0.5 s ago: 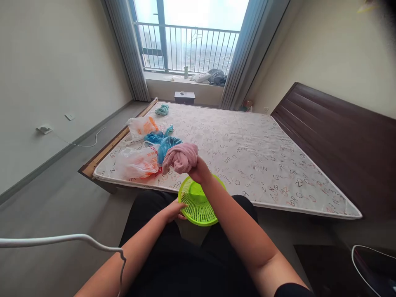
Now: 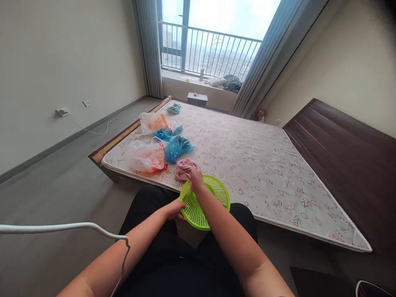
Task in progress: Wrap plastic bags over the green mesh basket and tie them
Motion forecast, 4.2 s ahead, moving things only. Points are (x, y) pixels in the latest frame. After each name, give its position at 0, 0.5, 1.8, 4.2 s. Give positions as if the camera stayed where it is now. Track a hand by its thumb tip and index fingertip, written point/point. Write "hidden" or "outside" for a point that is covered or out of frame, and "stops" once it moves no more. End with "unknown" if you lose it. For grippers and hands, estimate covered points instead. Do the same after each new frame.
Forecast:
green mesh basket: (204, 202) (204, 186) (218, 175) (217, 174)
left hand: (188, 208)/(191, 198) (190, 192)/(190, 192) (187, 197)/(186, 197) (190, 204)/(191, 205)

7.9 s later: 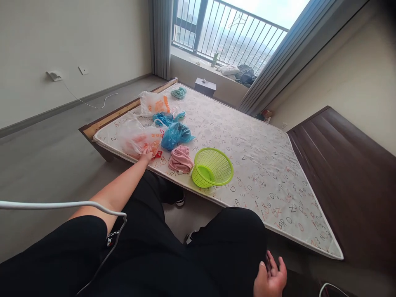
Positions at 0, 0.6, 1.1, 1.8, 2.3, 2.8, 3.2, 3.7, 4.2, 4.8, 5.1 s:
white plastic bag with orange print: (141, 140) (147, 144) (162, 164) (178, 214) (190, 199) (223, 164) (201, 163) (193, 160) (185, 168) (178, 180) (210, 162)
right hand: (262, 257)/(276, 253) (237, 216)/(239, 207) (187, 191)/(188, 179) (191, 192)/(199, 178) (229, 186)/(230, 181) (250, 180)/(251, 180) (226, 186)/(226, 182) (219, 183)/(215, 181) (204, 191)/(202, 190) (199, 184)/(194, 182) (227, 176)/(227, 175)

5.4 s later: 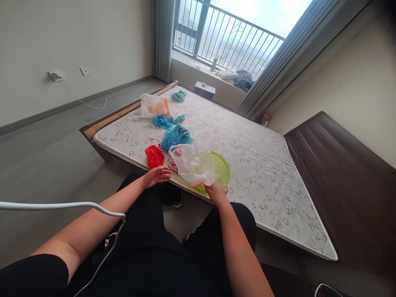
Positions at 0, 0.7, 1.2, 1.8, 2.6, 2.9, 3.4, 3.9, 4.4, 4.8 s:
white plastic bag with orange print: (194, 165) (185, 165) (183, 169) (187, 166) (188, 163) (190, 165) (191, 162) (192, 161) (195, 160) (206, 162)
left hand: (166, 167)/(169, 170) (176, 175)/(178, 178) (182, 173)/(184, 173) (181, 182)/(181, 183) (185, 184)/(186, 185) (187, 183)/(188, 182) (188, 182)/(188, 181) (197, 190)/(199, 188) (192, 184)/(191, 184) (184, 182)/(183, 182)
right hand: (207, 184)/(207, 184) (195, 187)/(192, 188) (194, 194)/(194, 193) (195, 192)/(194, 191) (194, 189)/(194, 188) (195, 190)/(195, 188) (195, 186)/(196, 186) (194, 187)/(195, 186) (196, 189)/(198, 184) (201, 185)/(203, 181)

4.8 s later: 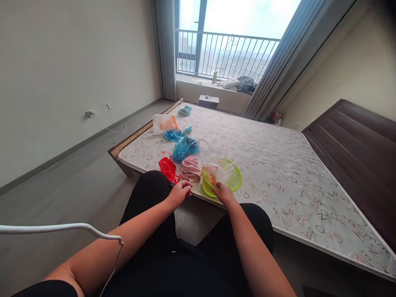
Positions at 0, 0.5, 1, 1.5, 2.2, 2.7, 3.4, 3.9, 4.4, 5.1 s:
green mesh basket: (222, 178) (222, 178) (222, 178) (222, 178) (212, 175) (216, 181) stops
white plastic bag with orange print: (214, 167) (212, 169) (213, 168) (214, 168) (205, 167) (202, 165) (202, 166) (204, 167) (211, 166) (214, 166)
left hand: (192, 187)/(192, 187) (200, 191)/(199, 191) (204, 188)/(204, 187) (200, 179)/(201, 179) (197, 167)/(196, 171) (197, 176)/(196, 175) (199, 181)/(200, 180) (199, 182)/(200, 183) (197, 175)/(198, 176) (197, 174)/(197, 165)
right hand: (212, 189)/(213, 186) (209, 190)/(211, 187) (209, 189)/(211, 186) (210, 190)/(212, 190) (203, 196)/(202, 191) (214, 185)/(213, 189) (217, 181)/(215, 179) (216, 183)/(213, 183) (213, 192)/(216, 196) (214, 196)/(213, 192)

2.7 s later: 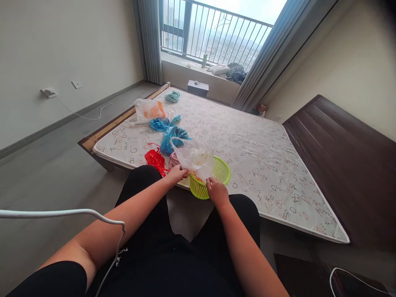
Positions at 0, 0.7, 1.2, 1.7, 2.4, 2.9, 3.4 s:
white plastic bag with orange print: (194, 159) (195, 160) (196, 160) (204, 160) (207, 159) (204, 160) (204, 168)
left hand: (189, 170)/(187, 169) (191, 176)/(192, 175) (192, 177)/(192, 178) (189, 169)/(190, 170) (189, 169)/(189, 159) (196, 184)/(200, 182) (197, 183)/(194, 182)
right hand: (207, 179)/(206, 183) (211, 176)/(208, 173) (209, 177)/(206, 177) (207, 188)/(209, 190) (207, 190)/(206, 186) (207, 189)/(205, 185) (209, 189)/(207, 182)

